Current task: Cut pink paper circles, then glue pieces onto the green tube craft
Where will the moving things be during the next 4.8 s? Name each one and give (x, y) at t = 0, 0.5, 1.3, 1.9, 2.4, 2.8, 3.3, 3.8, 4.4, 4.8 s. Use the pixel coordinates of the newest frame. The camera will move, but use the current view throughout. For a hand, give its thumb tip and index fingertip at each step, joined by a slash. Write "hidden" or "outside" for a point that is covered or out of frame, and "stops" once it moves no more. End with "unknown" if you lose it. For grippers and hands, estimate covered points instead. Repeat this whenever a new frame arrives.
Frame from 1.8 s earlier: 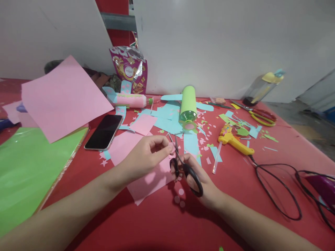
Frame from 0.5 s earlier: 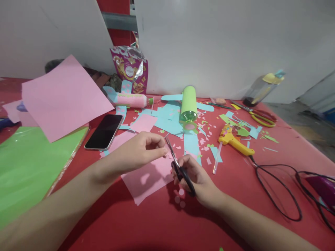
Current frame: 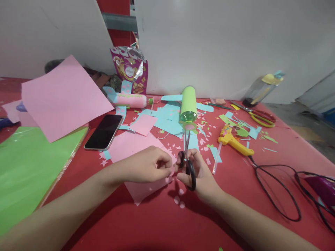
black-handled scissors: (186, 160) (183, 164) (194, 156) (182, 159) (179, 164) stops
small pink paper circle: (174, 169) (175, 174) (181, 162) (171, 144) (171, 144) (172, 145) (172, 146) stops
left hand: (171, 169)/(162, 177) (172, 176)/(163, 184) (183, 162)/(180, 172) (172, 142)/(165, 153) (171, 143)/(167, 154) (172, 145)/(169, 156) (171, 146)/(170, 159) (171, 147)/(170, 158) (172, 147)/(170, 160) (174, 147)/(170, 162)
right hand: (174, 177)/(187, 160) (171, 179)/(184, 163) (180, 163)/(196, 155) (179, 168)/(184, 162) (183, 175)/(180, 167) (185, 174)/(180, 167) (184, 174)/(179, 168) stops

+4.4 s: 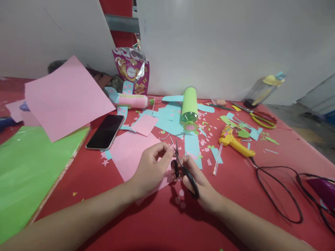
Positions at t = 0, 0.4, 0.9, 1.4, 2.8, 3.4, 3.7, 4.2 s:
black-handled scissors: (180, 166) (180, 166) (180, 166) (181, 166) (181, 168) (180, 170) (178, 170) (189, 160)
small pink paper circle: (174, 147) (174, 148) (174, 147) (174, 147) (173, 151) (171, 153) (169, 153) (176, 170)
left hand: (173, 148)/(171, 160) (176, 148)/(171, 163) (174, 148)/(171, 161) (174, 148)/(172, 159) (173, 150)/(169, 161) (172, 152)/(166, 162) (171, 154)/(163, 162) (171, 172)/(165, 181)
right hand: (184, 175)/(181, 170) (183, 175)/(180, 170) (183, 175)/(181, 171) (183, 174)/(182, 170) (181, 177)/(182, 173) (177, 178)/(180, 174) (173, 178)/(180, 172) (175, 174)/(190, 161)

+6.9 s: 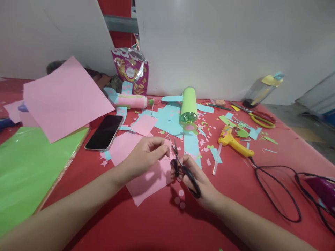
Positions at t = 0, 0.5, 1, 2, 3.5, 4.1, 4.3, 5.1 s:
small pink paper circle: (169, 145) (171, 147) (172, 148) (172, 148) (173, 150) stops
left hand: (170, 145)/(165, 158) (173, 147)/(171, 162) (172, 147)/(171, 162) (173, 149)/(173, 163) (174, 150)/(173, 165) (176, 150)/(172, 166) (174, 150)/(170, 165) (172, 151)/(164, 164)

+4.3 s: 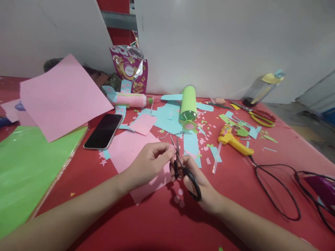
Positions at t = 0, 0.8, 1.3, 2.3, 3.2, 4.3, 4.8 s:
black-handled scissors: (181, 166) (180, 167) (179, 169) (185, 162) (188, 158) (179, 165) (179, 166)
small pink paper circle: (174, 149) (172, 150) (170, 152) (175, 172) (174, 159) (172, 147) (173, 146)
left hand: (174, 149)/(169, 164) (172, 150)/(163, 163) (171, 150)/(163, 164) (174, 175)/(164, 185) (173, 156)/(164, 167) (172, 147)/(171, 161) (172, 148)/(172, 162)
right hand: (184, 177)/(180, 171) (182, 176)/(180, 171) (177, 176)/(180, 171) (173, 174)/(187, 161) (176, 167)/(189, 157) (181, 175)/(177, 164) (179, 173)/(175, 163)

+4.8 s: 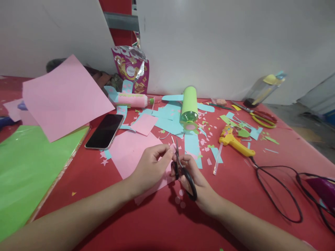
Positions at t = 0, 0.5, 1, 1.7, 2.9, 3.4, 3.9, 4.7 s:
black-handled scissors: (180, 167) (180, 167) (180, 168) (178, 170) (187, 165) (188, 163) (192, 160) (181, 168)
small pink paper circle: (174, 147) (173, 148) (173, 149) (168, 150) (174, 172) (176, 172) (180, 166) (174, 149)
left hand: (173, 149)/(173, 162) (173, 148)/(172, 163) (172, 148)/(167, 162) (167, 149)/(161, 160) (167, 177)/(159, 183) (171, 180)/(166, 189) (180, 169)/(170, 180) (173, 149)/(169, 162)
right hand: (180, 174)/(176, 164) (176, 175)/(177, 164) (173, 176)/(177, 163) (171, 179)/(177, 166) (172, 181)/(185, 160) (173, 178)/(186, 160) (179, 168)/(192, 154) (180, 174)/(178, 165)

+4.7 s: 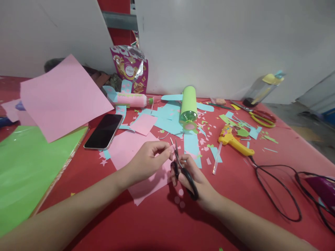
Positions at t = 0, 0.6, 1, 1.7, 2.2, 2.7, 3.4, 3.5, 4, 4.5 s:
black-handled scissors: (180, 167) (180, 168) (180, 168) (180, 169) (177, 171) (178, 170) (183, 165) (185, 164) (191, 159) (181, 165)
small pink paper circle: (173, 149) (173, 149) (173, 149) (173, 150) (170, 152) (167, 153) (174, 176) (174, 176) (179, 166) (173, 149)
left hand: (172, 149)/(168, 162) (172, 149)/(172, 163) (172, 150)/(172, 164) (172, 149)/(169, 163) (168, 151)/(162, 163) (165, 154)/(153, 161) (169, 180)/(158, 185) (172, 177)/(165, 187) (180, 170)/(169, 182) (171, 150)/(168, 162)
right hand: (179, 174)/(177, 165) (178, 174)/(176, 165) (178, 174)/(176, 165) (176, 176)/(177, 165) (172, 178)/(176, 167) (171, 178)/(176, 165) (169, 184)/(182, 161) (171, 181)/(183, 160) (177, 170)/(191, 155) (178, 174)/(178, 163)

